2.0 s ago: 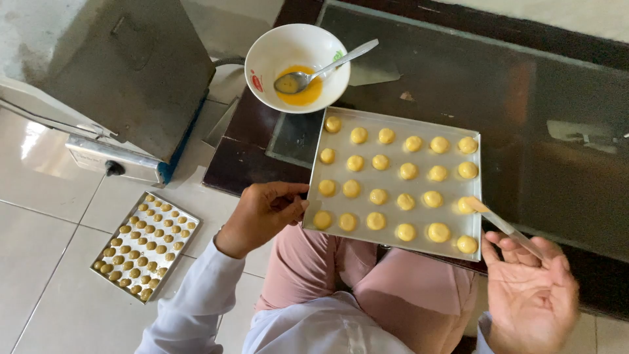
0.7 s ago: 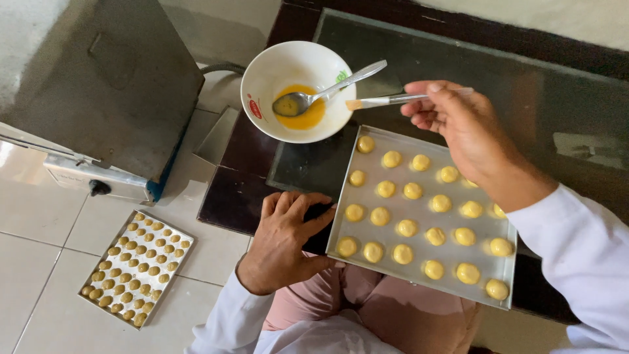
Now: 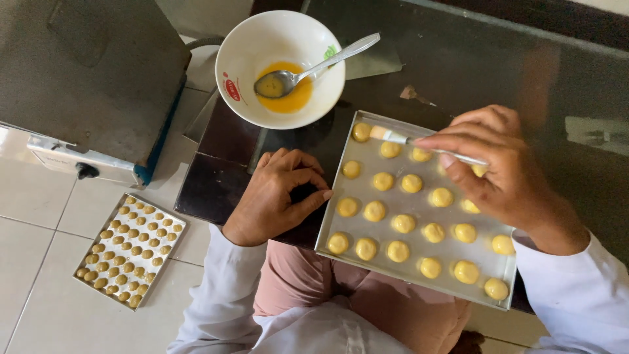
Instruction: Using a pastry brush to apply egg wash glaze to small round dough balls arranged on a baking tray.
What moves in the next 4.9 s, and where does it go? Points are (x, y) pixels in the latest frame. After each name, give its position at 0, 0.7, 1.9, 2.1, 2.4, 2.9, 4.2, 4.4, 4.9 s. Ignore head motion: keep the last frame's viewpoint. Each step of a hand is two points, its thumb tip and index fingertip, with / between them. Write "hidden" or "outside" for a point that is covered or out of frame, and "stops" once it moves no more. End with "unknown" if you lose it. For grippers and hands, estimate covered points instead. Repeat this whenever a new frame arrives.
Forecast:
pastry brush with clear handle: (429, 147) (405, 147) (411, 189) (396, 200) (388, 198) (405, 188) (428, 158) (403, 233) (411, 246)
left hand: (326, 196)/(322, 195) (325, 201)/(318, 200) (324, 204)/(318, 199) (321, 206)/(323, 191) (322, 206)/(321, 197) (324, 208)/(327, 198) (316, 201)/(320, 181) (319, 205)/(334, 184) (321, 201)/(327, 191)
right hand: (440, 163)/(422, 150) (409, 164)/(397, 143) (423, 210)/(410, 188) (406, 223)/(391, 202) (400, 220)/(384, 201) (409, 200)/(404, 188) (467, 155)/(439, 151) (414, 258)/(400, 232) (416, 260)/(406, 247)

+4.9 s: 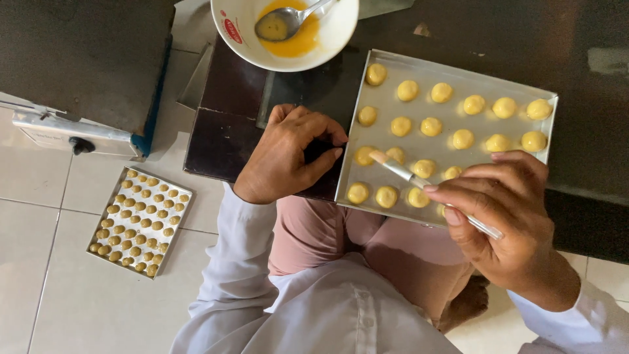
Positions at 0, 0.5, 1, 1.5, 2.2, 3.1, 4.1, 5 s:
pastry brush with clear handle: (434, 193) (405, 212) (455, 158) (338, 18) (419, 223) (431, 234) (453, 210) outside
left hand: (333, 154)/(339, 142) (334, 155)/(348, 143) (333, 157)/(347, 140) (332, 161)/(348, 144) (341, 144)/(342, 138) (338, 153)/(335, 147) (343, 160)/(346, 148) (342, 160)/(344, 149)
right hand: (440, 206)/(429, 193) (409, 227)/(399, 218) (463, 165)/(452, 153) (335, 17)/(329, 19) (434, 251)/(422, 230) (440, 247)/(434, 233) (467, 223)/(453, 210) outside

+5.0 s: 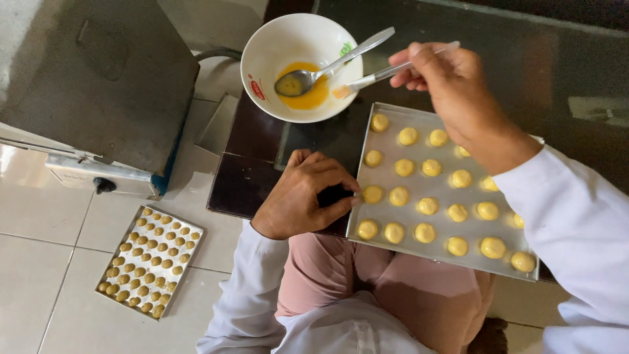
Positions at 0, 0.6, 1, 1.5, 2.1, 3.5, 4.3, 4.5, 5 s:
pastry brush with clear handle: (395, 70) (471, 153) (479, 143) (459, 158) (462, 147) (479, 115) (452, 172) (469, 154) (363, 80)
left hand: (352, 203)/(355, 194) (349, 205)/(355, 193) (344, 207)/(351, 194) (346, 189)/(349, 181) (348, 191)/(354, 179) (351, 204)/(350, 184) (351, 203)/(359, 174) (354, 204)/(360, 175) (353, 205)/(362, 184)
right hand: (415, 52)/(396, 64) (479, 167)/(467, 155) (490, 150)/(474, 141) (467, 167)/(450, 162) (472, 155)/(457, 146) (499, 102)/(484, 110) (455, 177)/(448, 175) (487, 159)/(474, 161) (368, 87)/(361, 84)

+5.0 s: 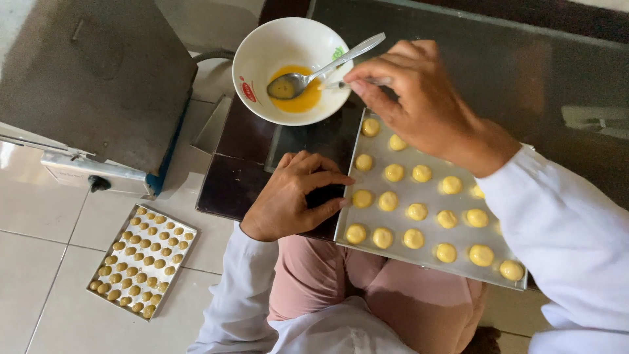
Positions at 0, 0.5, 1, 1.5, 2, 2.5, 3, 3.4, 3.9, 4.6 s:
pastry brush with clear handle: (352, 83) (396, 76) (449, 199) (445, 201) (442, 193) (454, 202) (440, 119) (345, 76) (456, 147) (458, 200)
left hand: (342, 207)/(351, 186) (340, 207)/(350, 185) (336, 192)/(341, 177) (337, 196)/(343, 179) (340, 200)/(341, 183) (341, 218)/(348, 177) (348, 239)/(348, 173) (345, 241)/(343, 181) (348, 238)/(342, 181) (357, 248)/(336, 203)
right hand: (357, 90)/(350, 86) (423, 59)/(403, 72) (460, 215)/(445, 196) (454, 213)/(441, 200) (445, 203)/(436, 188) (462, 212)/(453, 201) (451, 119)/(432, 110) (342, 72)/(339, 73) (481, 149)/(457, 144) (463, 210)/(458, 195)

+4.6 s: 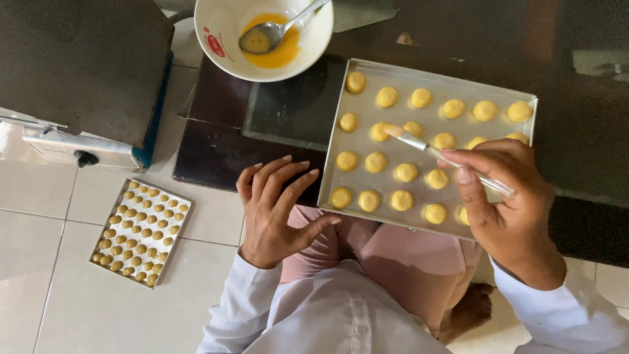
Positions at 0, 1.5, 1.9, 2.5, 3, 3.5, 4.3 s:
pastry brush with clear handle: (448, 159) (412, 198) (445, 209) (413, 218) (442, 173) (460, 169) (439, 216)
left hand: (343, 218)/(317, 172) (338, 212)/(316, 183) (326, 211)/(320, 195) (326, 211)/(318, 204) stops
right hand: (454, 170)/(449, 154) (417, 210)/(408, 197) (445, 213)/(442, 207) (412, 221)/(407, 213) (450, 171)/(448, 170) (468, 166)/(472, 159) (442, 213)/(449, 209)

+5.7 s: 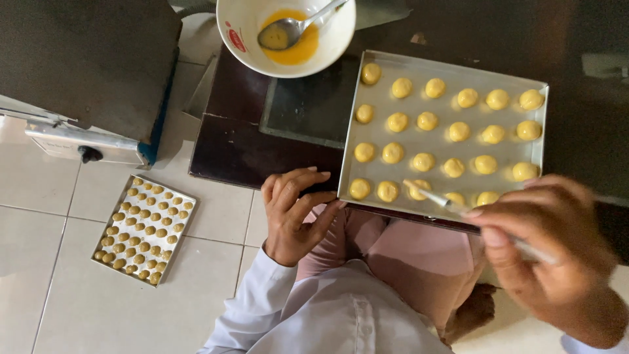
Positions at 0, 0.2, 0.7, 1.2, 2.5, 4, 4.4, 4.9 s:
pastry brush with clear handle: (480, 221) (447, 95) (357, 27) (518, 80) (490, 105) (500, 100) (510, 88) (348, 34)
left hand: (344, 202)/(335, 197) (342, 202)/(330, 182) (341, 205)/(339, 187) (336, 213)/(334, 185) (339, 148)/(338, 135) (335, 144)/(335, 138) (337, 145)/(337, 137) (330, 144)/(332, 135)
right hand: (479, 229)/(479, 221) (453, 112)/(443, 87) (362, 20)/(354, 23) (549, 74)/(520, 73) (495, 114)/(483, 107) (506, 101)/(499, 101) (507, 88)/(520, 82) (335, 42)/(331, 32)

